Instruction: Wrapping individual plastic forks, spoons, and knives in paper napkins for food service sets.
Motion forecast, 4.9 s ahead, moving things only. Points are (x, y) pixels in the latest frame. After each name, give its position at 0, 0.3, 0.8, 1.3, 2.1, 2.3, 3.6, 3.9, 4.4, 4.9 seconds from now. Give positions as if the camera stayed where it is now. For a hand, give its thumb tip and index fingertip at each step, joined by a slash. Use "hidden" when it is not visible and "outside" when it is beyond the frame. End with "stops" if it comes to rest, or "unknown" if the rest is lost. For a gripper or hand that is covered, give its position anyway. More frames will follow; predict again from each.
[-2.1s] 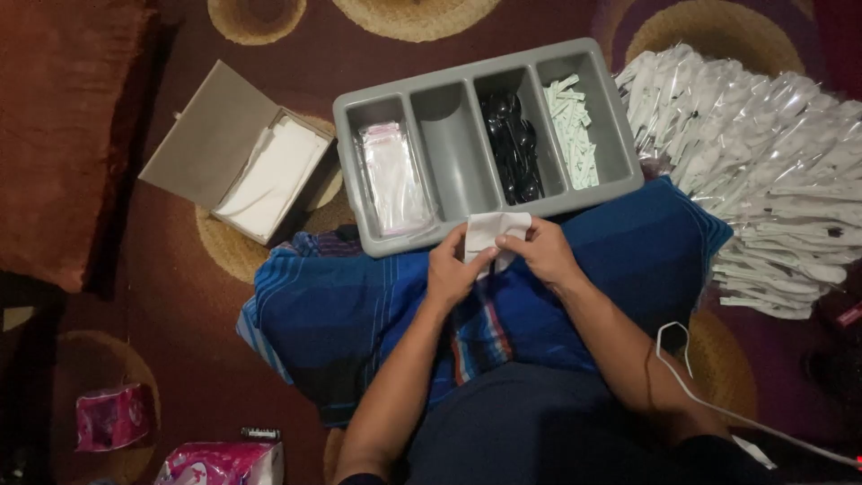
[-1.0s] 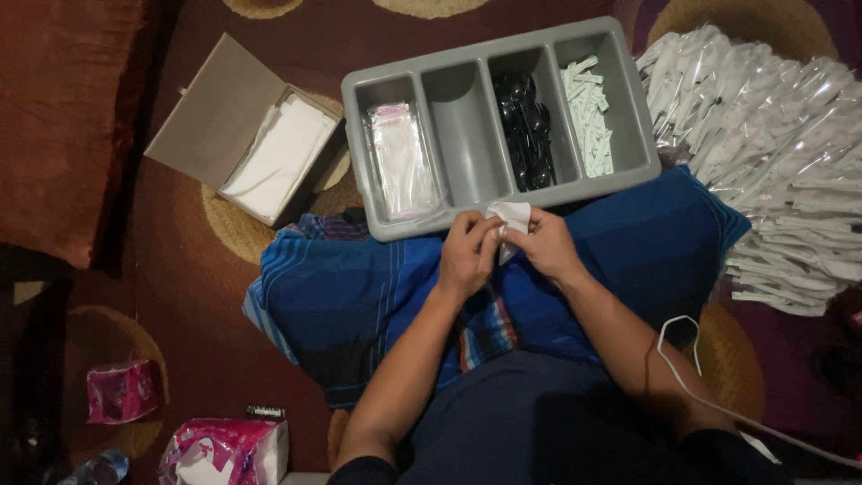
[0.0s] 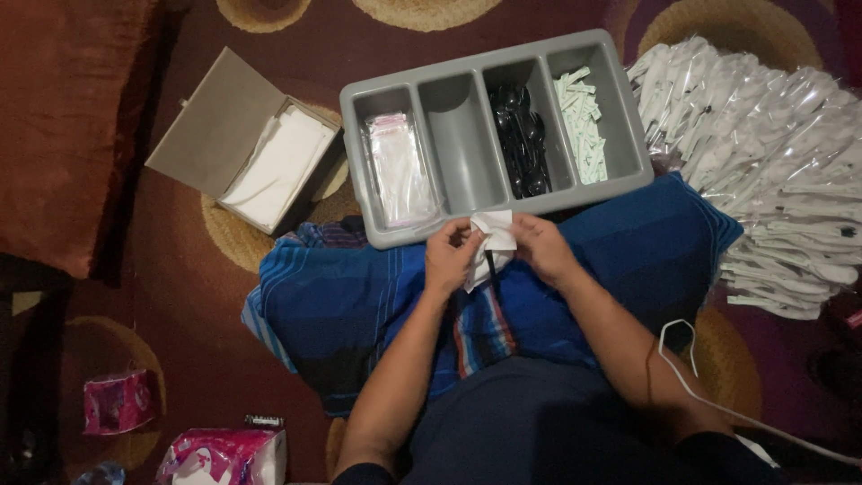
black plastic spoon in white napkin: (492, 242) (501, 249) (496, 245) (498, 245) (486, 246) (488, 246) (446, 234) (449, 230) (457, 235) (461, 240)
left hand: (483, 233)/(476, 224) (492, 237)/(487, 225) (494, 233)/(487, 224) (501, 242)/(492, 224) (483, 227)/(480, 225) (487, 229)/(480, 224) (437, 206)/(429, 207) (443, 208)/(435, 207) (457, 212)/(449, 212) (460, 216)/(454, 214)
right hand: (510, 223)/(502, 222) (511, 219)/(498, 225) (501, 234)/(502, 234) (502, 232)/(505, 235) (488, 248)/(495, 247) (488, 246)/(497, 247) (479, 260)/(481, 267) (469, 270)/(476, 272) (471, 271)/(473, 227) (470, 278)/(466, 226)

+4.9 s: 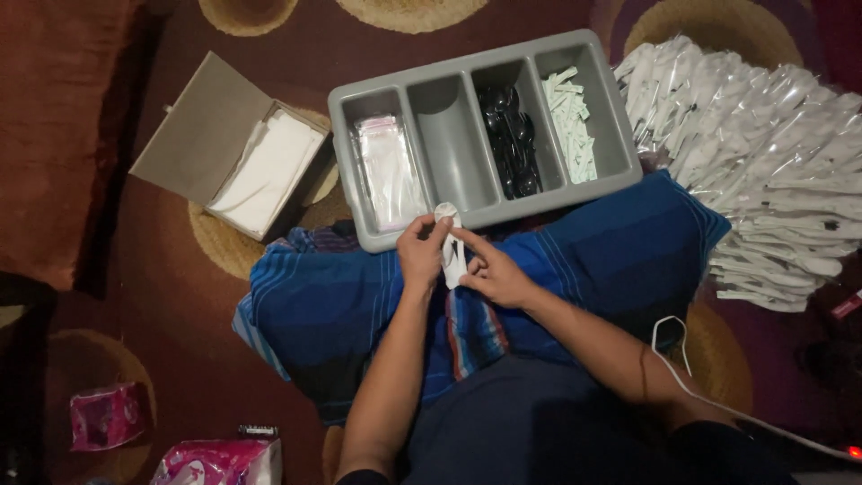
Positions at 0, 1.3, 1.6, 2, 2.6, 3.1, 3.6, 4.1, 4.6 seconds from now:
black plastic spoon in white napkin: (451, 244) (490, 204) (485, 203) (484, 204) (510, 196) (505, 194) (501, 194) (508, 190) (510, 191)
left hand: (450, 220)/(444, 218) (495, 253)/(495, 248) (488, 252)/(491, 249) (483, 256)/(488, 252) (491, 251)/(495, 245) (496, 236)/(487, 224) (484, 238)/(481, 230) (490, 239)/(487, 228) (491, 237)/(485, 227)
right hand: (461, 282)/(456, 230) (500, 257)/(495, 200) (491, 259)/(494, 204) (489, 264)/(493, 201) (499, 223)/(518, 183) (498, 228)/(513, 186) (492, 228)/(506, 186) (493, 228)/(516, 184) (494, 229)/(519, 186)

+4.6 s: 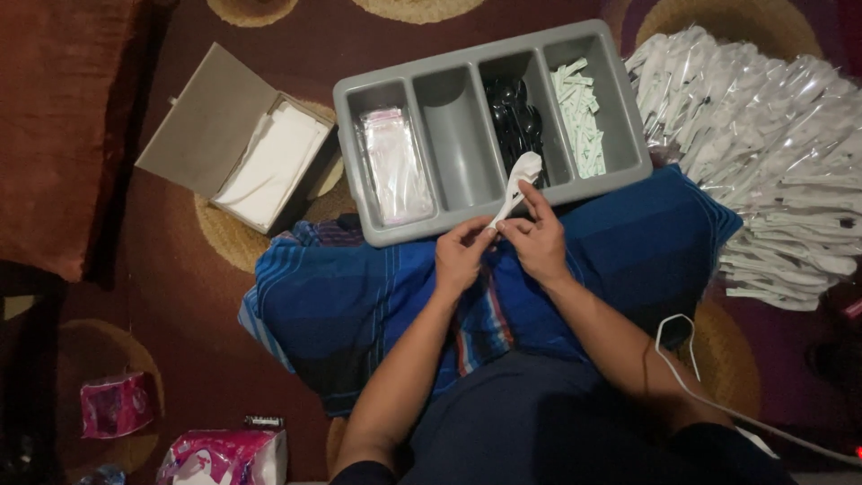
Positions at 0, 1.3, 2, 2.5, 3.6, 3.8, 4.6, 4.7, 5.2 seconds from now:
black plastic spoon in white napkin: (516, 187) (528, 182) (518, 186) (516, 187) (682, 150) (673, 144) (653, 139) (653, 139) (620, 127)
pale green toothpick packet: hidden hidden hidden hidden hidden hidden hidden (588, 101) (601, 150)
left hand: (495, 233)/(490, 223) (502, 236)/(507, 226) (491, 232)/(485, 221) (496, 239)/(493, 229) (536, 205)/(534, 194) (574, 164)/(579, 162) (588, 131)/(581, 132) (584, 117)/(576, 123) (594, 162)/(589, 151)
right hand: (499, 226)/(524, 182) (508, 215)/(538, 176) (496, 228)/(527, 183) (494, 229)/(522, 185) (660, 158)/(718, 134) (654, 153)/(713, 127) (639, 147)/(682, 124) (638, 149)/(680, 126) (599, 156)/(635, 117)

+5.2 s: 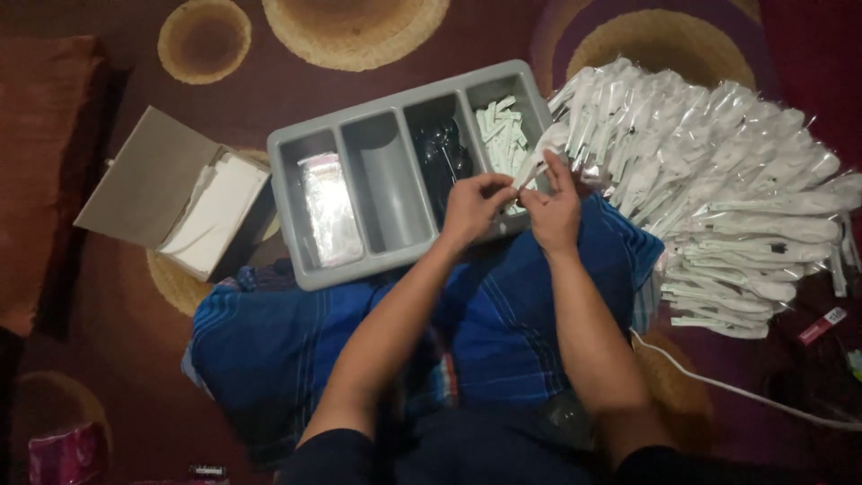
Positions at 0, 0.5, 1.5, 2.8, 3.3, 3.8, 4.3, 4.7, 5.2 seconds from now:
black plastic spoon in white napkin: (537, 160) (532, 158) (532, 163) (560, 161) (559, 155) (553, 157) stops
pale green toothpick packet: (520, 183) (513, 185) (514, 196) (541, 184) (536, 189) (531, 190) (534, 190) (532, 195) (530, 196)
left hand: (514, 195)/(510, 184) (505, 199)/(505, 191) (506, 209)/(505, 199) (407, 243)/(408, 233) (367, 247)/(365, 243) (338, 256)/(342, 235) (299, 195)/(299, 197) (335, 224)/(330, 210) (348, 222)/(342, 214)
right hand: (521, 188)/(550, 150) (512, 190)/(541, 153) (515, 189)/(537, 157) (550, 176)/(575, 149) (546, 176)/(570, 151) (543, 176)/(566, 149) stops

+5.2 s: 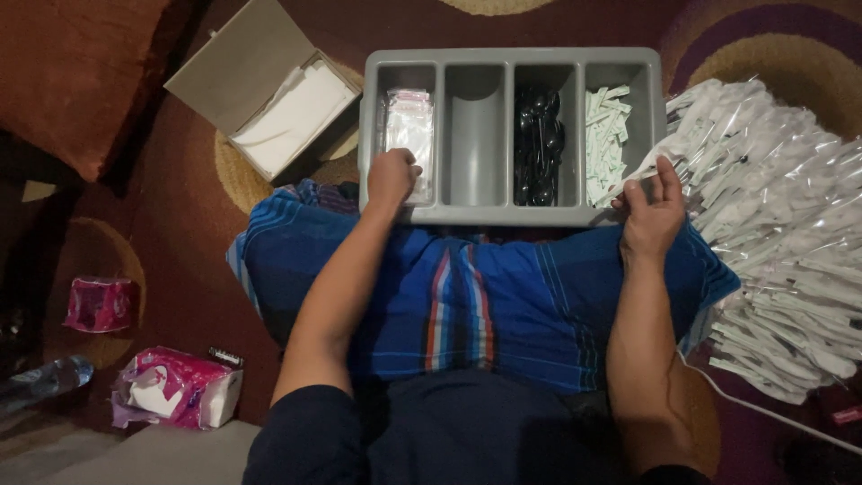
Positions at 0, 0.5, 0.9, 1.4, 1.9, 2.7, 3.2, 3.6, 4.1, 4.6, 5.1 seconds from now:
black plastic spoon in white napkin: (649, 164) (648, 163) (644, 164) (636, 163) (586, 181) (584, 177) (581, 174) (519, 201) (507, 203) stops
pale green toothpick packet: (613, 194) (612, 193) (608, 196) (600, 197) (561, 218) (556, 213) (551, 215) (512, 246) (505, 249) stops
clear plastic sleeve: (408, 141) (410, 145) (411, 149) (425, 140) (533, 176) (530, 239) (486, 183) (491, 133) (498, 136) stops
left hand: (417, 170)/(413, 161) (396, 153)/(391, 155) (405, 141)/(395, 146) (410, 113)/(407, 113) (524, 167)/(522, 165) (506, 250)/(505, 246) (489, 171)/(479, 166) (492, 122)/(480, 120) (506, 133)/(494, 130) (513, 140)/(502, 136) (500, 128)/(496, 130)
right hand: (630, 182)/(667, 159) (629, 183)/(663, 160) (624, 183)/(656, 160) (615, 184)/(647, 159) (565, 214)/(602, 176) (571, 202)/(606, 165) (567, 202)/(599, 165) (517, 235)/(528, 201) (509, 233)/(512, 199) stops

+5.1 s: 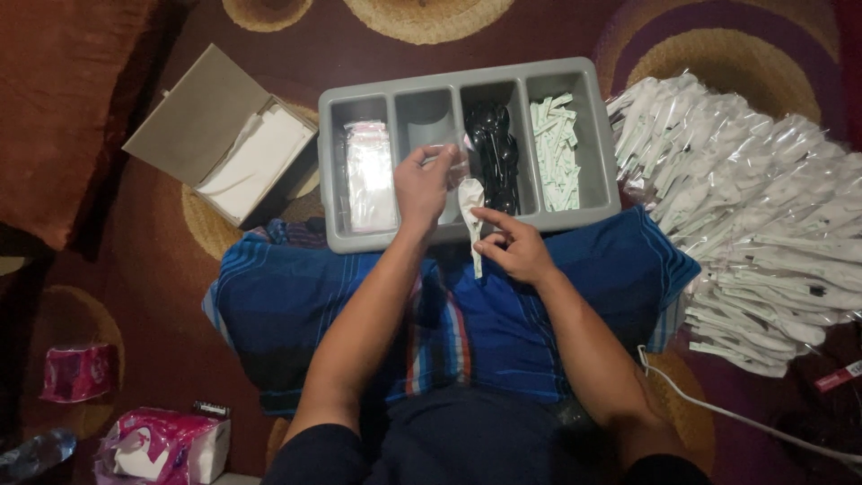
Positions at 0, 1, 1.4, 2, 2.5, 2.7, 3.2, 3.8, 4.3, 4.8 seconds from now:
black plastic spoon in white napkin: (471, 216) (475, 217) (475, 212) (480, 204) (473, 192) (458, 168) (457, 166) (464, 162) (467, 158) (464, 154)
pale green toothpick packet: (477, 261) (481, 263) (482, 257) (483, 252) (482, 237) (477, 214) (477, 210) (482, 206) (482, 199) (481, 199)
clear plastic sleeve: (454, 155) (462, 180) (470, 181) (479, 173) (467, 154) (442, 128) (438, 126) (454, 140) (462, 146) (462, 152)
left hand: (453, 147)/(450, 149) (464, 177)/(457, 173) (471, 194)/(460, 185) (483, 214)/(467, 198) (474, 200)/(458, 186) (461, 176)/(439, 165) (462, 170)/(439, 161) (473, 183)/(453, 169) (482, 198)/(465, 185) (481, 193)/(462, 182)
right hand: (480, 247)/(478, 212) (479, 244)/(488, 199) (482, 239)/(498, 195) (482, 235)/(502, 190) (481, 237)/(497, 195) (480, 236)/(478, 229) (484, 228)/(480, 234) (484, 225)/(482, 229) (486, 223)/(484, 228) (486, 225)/(499, 203)

